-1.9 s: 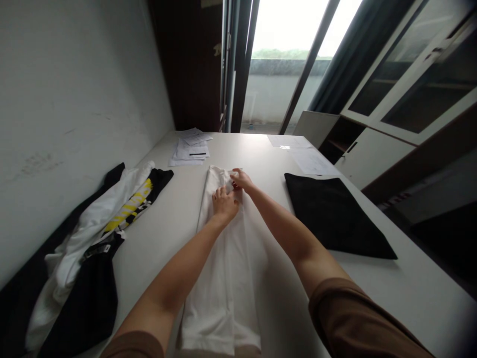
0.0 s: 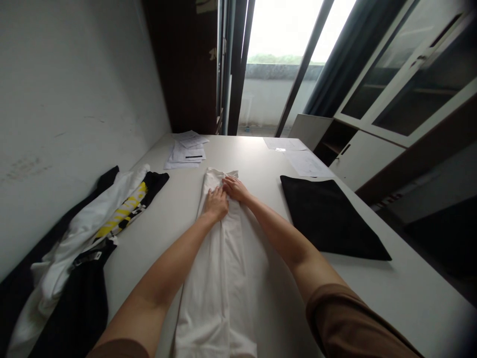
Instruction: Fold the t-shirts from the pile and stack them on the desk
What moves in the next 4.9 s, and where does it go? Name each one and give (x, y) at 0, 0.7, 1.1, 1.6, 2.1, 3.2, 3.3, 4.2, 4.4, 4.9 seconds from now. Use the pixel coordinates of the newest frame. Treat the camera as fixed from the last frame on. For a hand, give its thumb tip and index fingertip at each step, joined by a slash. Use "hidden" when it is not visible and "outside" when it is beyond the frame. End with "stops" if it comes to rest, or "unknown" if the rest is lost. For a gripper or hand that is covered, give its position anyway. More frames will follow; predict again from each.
left hand: (228, 201)/(226, 190) (238, 229)/(235, 210) (256, 296)/(258, 256) outside/(280, 321) (209, 267)/(217, 254) (225, 282)/(226, 280) (221, 285)/(227, 279) (218, 296)/(219, 289) (212, 308)/(217, 298) (198, 303)/(225, 280)
right hand: (225, 185)/(221, 181) (219, 184)/(220, 177) (223, 200)/(219, 188) (224, 217)/(221, 204) (228, 199)/(225, 190) (237, 292)/(239, 290) (241, 290)/(240, 289) (240, 315)/(243, 308) (244, 304)/(243, 301) (242, 286)/(241, 285)

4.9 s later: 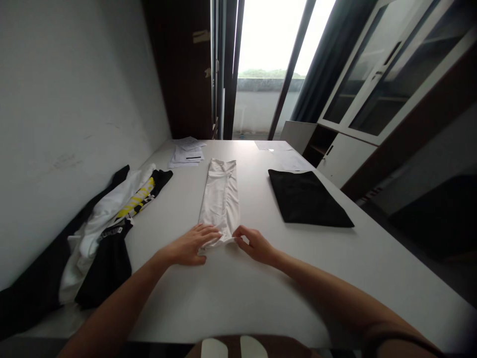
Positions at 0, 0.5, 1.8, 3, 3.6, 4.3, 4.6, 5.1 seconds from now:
white t-shirt: (221, 198) (222, 198) (248, 219) (224, 230) (225, 229) (226, 227) (225, 228) (220, 223)
left hand: (204, 256)/(224, 238) (208, 242)/(218, 238) (240, 185)/(226, 192) (221, 192)/(218, 195) (219, 192)/(217, 194) (210, 190)/(210, 189) (221, 208)/(220, 200) (217, 208)/(215, 198)

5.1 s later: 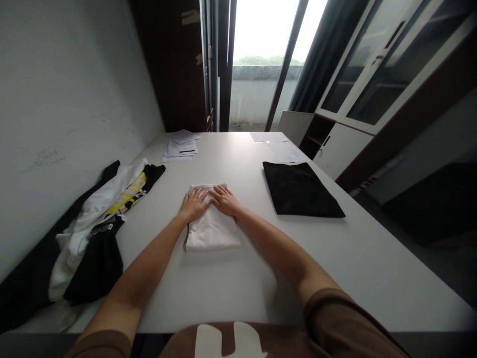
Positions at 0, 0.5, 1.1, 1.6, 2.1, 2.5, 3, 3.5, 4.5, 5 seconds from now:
left hand: (210, 203)/(208, 193) (199, 194)/(201, 190) (220, 210)/(219, 198) (226, 243)/(234, 227) (224, 250)/(234, 245) (221, 252)/(231, 234) (212, 227)/(214, 212) (212, 226)/(212, 210) (195, 210)/(193, 199) (195, 209)/(193, 200)
right hand: (211, 200)/(209, 191) (217, 196)/(217, 187) (224, 194)/(224, 186) (223, 194)/(223, 186) (224, 195)/(223, 188) (214, 200)/(210, 194) (219, 198)/(217, 192) (221, 197)/(225, 190) (213, 199)/(211, 193) (217, 194)/(211, 186)

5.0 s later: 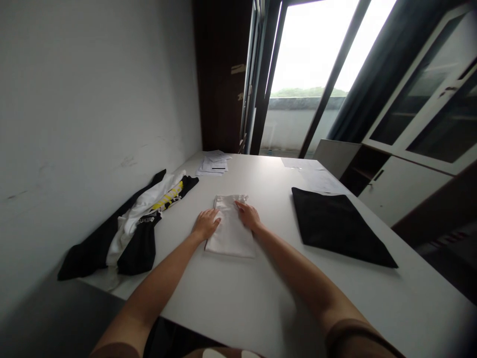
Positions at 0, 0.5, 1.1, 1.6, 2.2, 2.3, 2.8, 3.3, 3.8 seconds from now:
white t-shirt: (230, 228) (236, 223) (283, 217) (328, 207) (336, 220) (340, 220) stops
black t-shirt with yellow print: (157, 212) (157, 212) (157, 212) (157, 212) (157, 212) (157, 212) (159, 213) (187, 208) (248, 236)
left hand: (219, 219)/(219, 211) (220, 219)/(220, 212) (246, 201)/(254, 200) (282, 183)/(289, 183) (276, 220)/(279, 220) (271, 222)/(275, 221) (177, 203)/(175, 197) (204, 205)/(200, 206) (267, 231)/(267, 233)
right hand: (241, 210)/(236, 201) (237, 201)/(232, 190) (275, 193)/(269, 179) (328, 185)/(324, 172) (331, 205)/(334, 201) (319, 204)/(321, 199) (309, 209)/(308, 207) (266, 216)/(262, 214) (252, 203)/(251, 201)

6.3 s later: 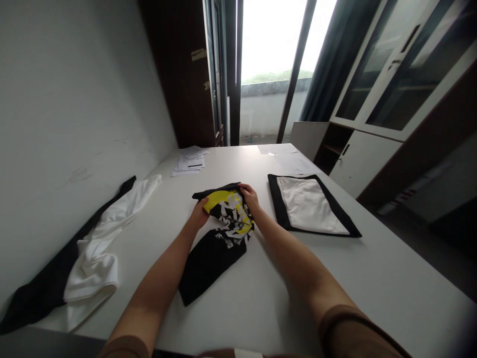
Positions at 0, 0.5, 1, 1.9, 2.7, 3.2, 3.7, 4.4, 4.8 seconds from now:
right hand: (240, 189)/(240, 186) (233, 187)/(229, 179) (218, 196)/(216, 197) (236, 181)/(241, 187) (239, 181)/(240, 179) (243, 179)/(243, 183) (237, 185)/(235, 185) (228, 199)/(230, 202) (240, 189)/(240, 191)

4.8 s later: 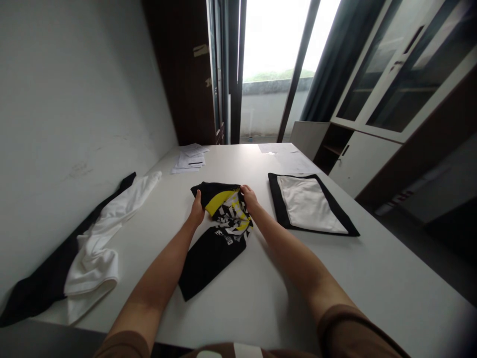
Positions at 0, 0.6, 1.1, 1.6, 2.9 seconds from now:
black t-shirt with yellow print: (225, 226) (225, 225) (204, 215) (200, 213) (209, 237)
left hand: (199, 190)/(207, 189) (194, 191)/(195, 190) (178, 196)/(171, 193) (184, 199)/(185, 201) (221, 210)/(218, 208)
right hand: (241, 187)/(241, 189) (240, 187)/(241, 190) (214, 215)/(214, 213) (198, 237)/(198, 224) (225, 201)/(222, 201)

